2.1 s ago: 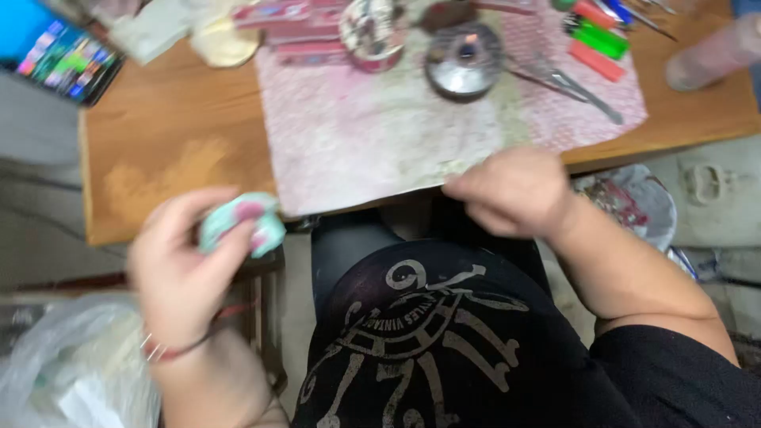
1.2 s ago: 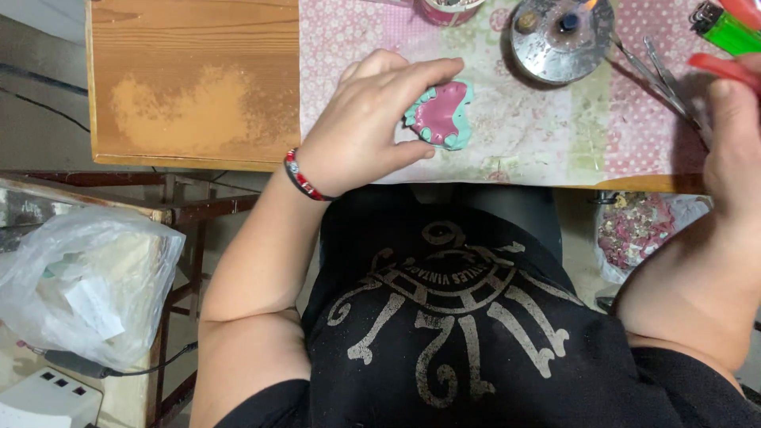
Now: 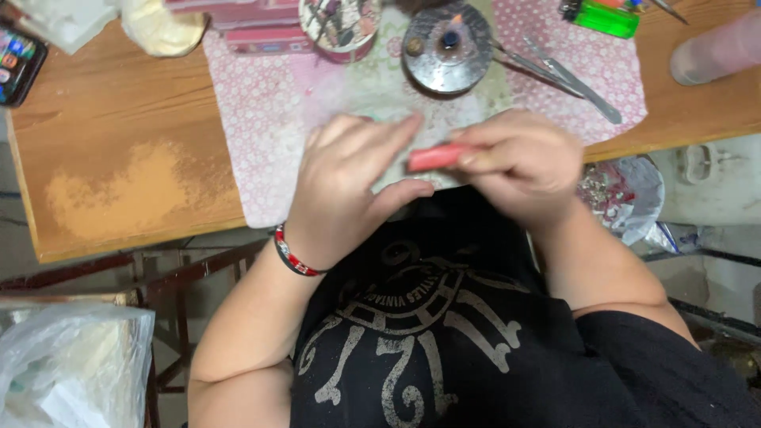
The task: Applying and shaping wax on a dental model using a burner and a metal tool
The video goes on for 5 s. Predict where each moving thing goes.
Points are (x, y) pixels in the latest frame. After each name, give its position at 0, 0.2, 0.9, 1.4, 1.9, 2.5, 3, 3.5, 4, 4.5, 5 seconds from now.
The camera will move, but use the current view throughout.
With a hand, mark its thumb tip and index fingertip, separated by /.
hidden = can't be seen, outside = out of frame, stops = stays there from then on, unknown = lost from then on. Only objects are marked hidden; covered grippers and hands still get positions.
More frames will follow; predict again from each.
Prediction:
teal dental model with pink palate: (365, 134) (374, 124) (374, 124) (353, 151) (363, 162) (310, 135) stops
red wax strip: (438, 157) (433, 149) (426, 146) (473, 35) (445, 86) (371, 150) (367, 153) (367, 151) (481, 148) (529, 133) (528, 116)
flat metal scalpel: (577, 83) (577, 83) (577, 83) (577, 83) (577, 83) (577, 83) (577, 83) (577, 83) (577, 83) (586, 70) (621, 60)
left hand: (433, 194)/(417, 120) (430, 160)/(428, 132) (424, 153)/(416, 128) (388, 195)/(331, 142) (377, 201)/(335, 153) (358, 153)/(370, 134) (364, 150)/(369, 139) (368, 151)/(370, 128) (457, 163)/(468, 138) (490, 141)/(486, 136) (490, 137)/(477, 138)
right hand: (452, 162)/(458, 167) (432, 175)/(436, 145) (427, 149)/(425, 127) (481, 46)/(497, 26) (461, 90)/(467, 73) (398, 148)/(398, 127) (387, 136)/(389, 135) (388, 137)/(394, 141) (486, 149)/(475, 141) (600, 105)/(610, 78) (636, 85)/(633, 62)

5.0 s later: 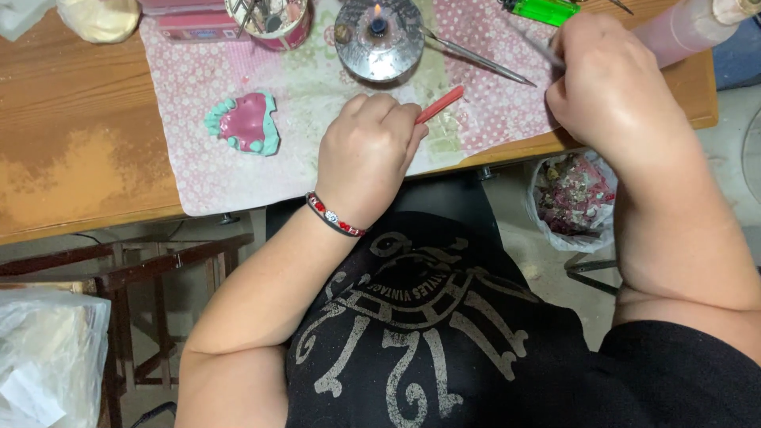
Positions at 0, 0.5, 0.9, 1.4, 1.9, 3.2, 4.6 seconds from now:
red wax strip: (439, 105) (443, 96) (443, 94) (445, 95) (440, 95) (369, 163) (372, 135)
flat metal scalpel: (541, 50) (442, 120) (438, 115) (439, 115) hidden (527, 41) (527, 41)
left hand: (421, 128)/(406, 128) (427, 114)/(409, 123) (428, 112)/(409, 119) (427, 110)/(413, 121) (428, 115)/(412, 120) (378, 152)/(358, 157) (373, 132)/(368, 127)
right hand: (571, 78)/(567, 54) (479, 154)/(457, 124) (477, 167)/(452, 118) (477, 166)/(451, 119) (473, 160)/(447, 117) (383, 157)/(382, 164) (389, 130)/(375, 137)

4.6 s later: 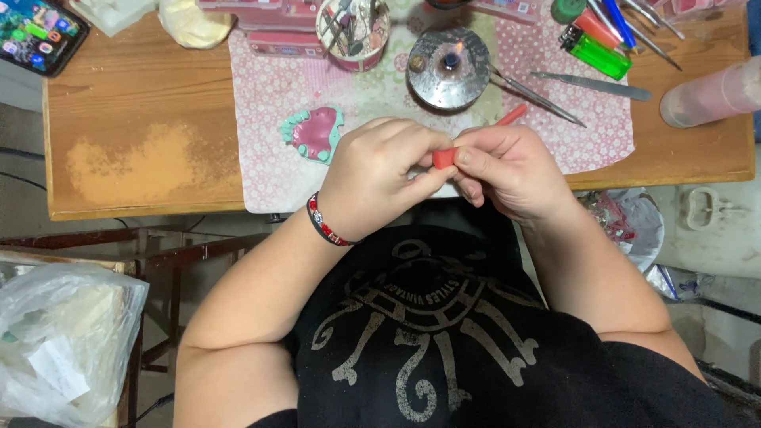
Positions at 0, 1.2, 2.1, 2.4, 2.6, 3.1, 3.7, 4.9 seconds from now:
left hand: (451, 155)/(448, 150) (458, 152)/(447, 141) (452, 151)/(445, 145) (454, 158)/(444, 153) (459, 157)/(450, 147) (462, 168)/(455, 162) (476, 169)/(456, 161) (454, 173)/(447, 143)
right hand: (456, 154)/(440, 158) (461, 139)/(444, 153) (457, 148)/(452, 158) (459, 153)/(453, 159) (464, 149)/(457, 155) (474, 163)/(465, 172) (476, 160)/(467, 178) (458, 162)/(460, 136)

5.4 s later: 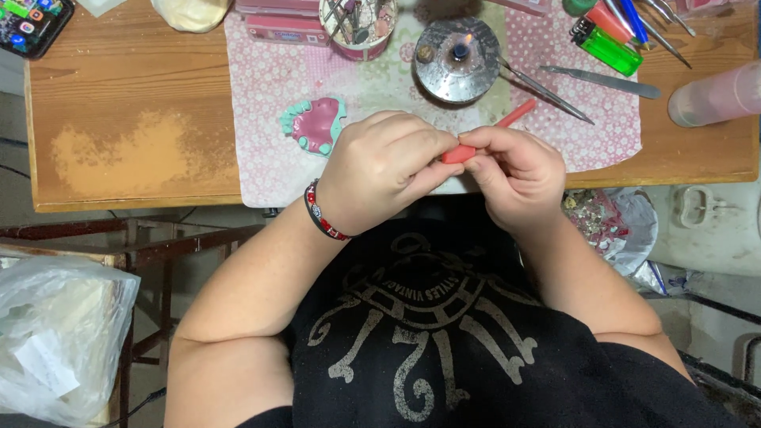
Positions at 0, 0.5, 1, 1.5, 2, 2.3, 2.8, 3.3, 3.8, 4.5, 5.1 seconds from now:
teal dental model with pink palate: (314, 124) (314, 124) (314, 124) (314, 124) (312, 131) (320, 130) (337, 138) (335, 139) (334, 146) (328, 147) (343, 146)
red wax strip: (458, 153) (456, 156) (456, 152) (443, 161) (452, 51) (452, 50) (446, 48) (449, 47) (306, 128) (300, 128) (314, 122)
left hand: (462, 154)/(454, 148) (459, 149)/(453, 150) (457, 153)/(453, 151) (445, 156)/(447, 154) (326, 158)/(268, 113) (325, 183)/(293, 137) (328, 167)/(313, 149) (330, 167)/(313, 149) (327, 171)/(313, 154) (310, 142)/(302, 113) (337, 127)/(328, 118)
right hand: (463, 154)/(464, 138) (462, 157)/(466, 142) (460, 153)/(464, 139) (450, 158)/(453, 145) (472, 53)/(483, 28) (474, 53)/(491, 27) (474, 53)/(488, 28) (479, 46)/(496, 26) (350, 126)/(344, 117) (352, 125)/(339, 121) (348, 124)/(341, 114)

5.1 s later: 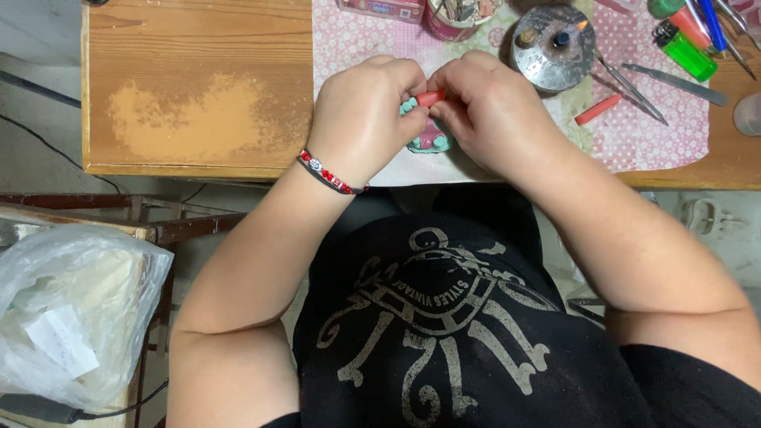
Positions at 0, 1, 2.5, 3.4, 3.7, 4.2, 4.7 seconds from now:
teal dental model with pink palate: (426, 128) (429, 131) (420, 100) stops
red wax strip: (429, 97) (427, 99) (415, 85) stops
red wax piece: (597, 109) (597, 109) hidden (545, 149) (537, 142) (556, 139) (572, 125)
flat metal scalpel: (678, 83) (678, 83) (678, 83) (678, 83) (678, 83) (645, 84) (617, 148)
left hand: (422, 109)/(415, 98) (423, 109)/(409, 97) (372, 135)/(408, 74) (527, 182)/(534, 103) (543, 155)/(542, 143) (553, 142)/(539, 144) (572, 130)/(557, 130)
right hand: (434, 106)/(431, 95) (442, 101)/(434, 94) (552, 74)/(555, 26) (561, 149)/(546, 142) (627, 110)/(636, 89) (684, 103)/(666, 83) (624, 168)/(620, 148)

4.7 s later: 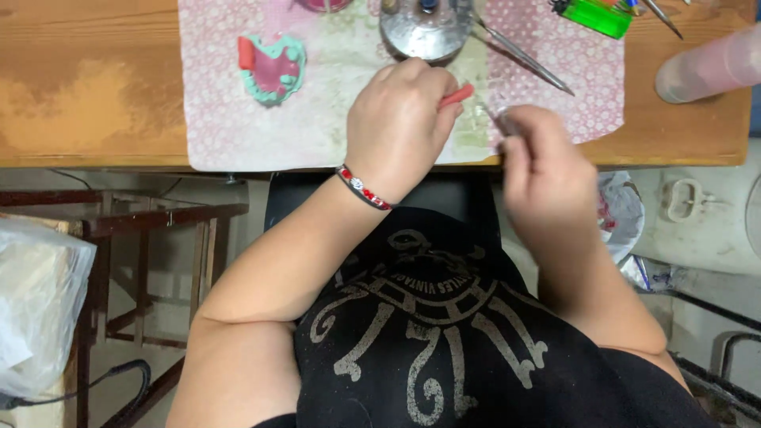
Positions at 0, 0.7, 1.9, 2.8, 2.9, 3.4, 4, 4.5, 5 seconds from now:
red wax piece: (457, 95) (458, 95) (426, 101) (420, 95) stops
small red wax bit: hidden hidden (467, 93) (452, 110) (450, 113) (441, 125) hidden hidden hidden
flat metal scalpel: (492, 118) (476, 105) (467, 104) (587, 68) stops
left hand: (459, 101)/(442, 102) (467, 90)/(436, 111) (430, 112)/(415, 105) (486, 150)/(486, 134) (478, 145)/(478, 133) (440, 146)/(438, 123) (396, 152)/(393, 139) (378, 160)/(376, 149) (375, 164)/(375, 152)
right hand: (513, 141)/(508, 119) (503, 144)/(486, 116) (494, 144)/(473, 109) (483, 140)/(474, 115) (470, 143)/(468, 119) (430, 130)/(440, 111) (382, 137)/(382, 126) (357, 154)/(365, 142) (358, 153)/(365, 144)

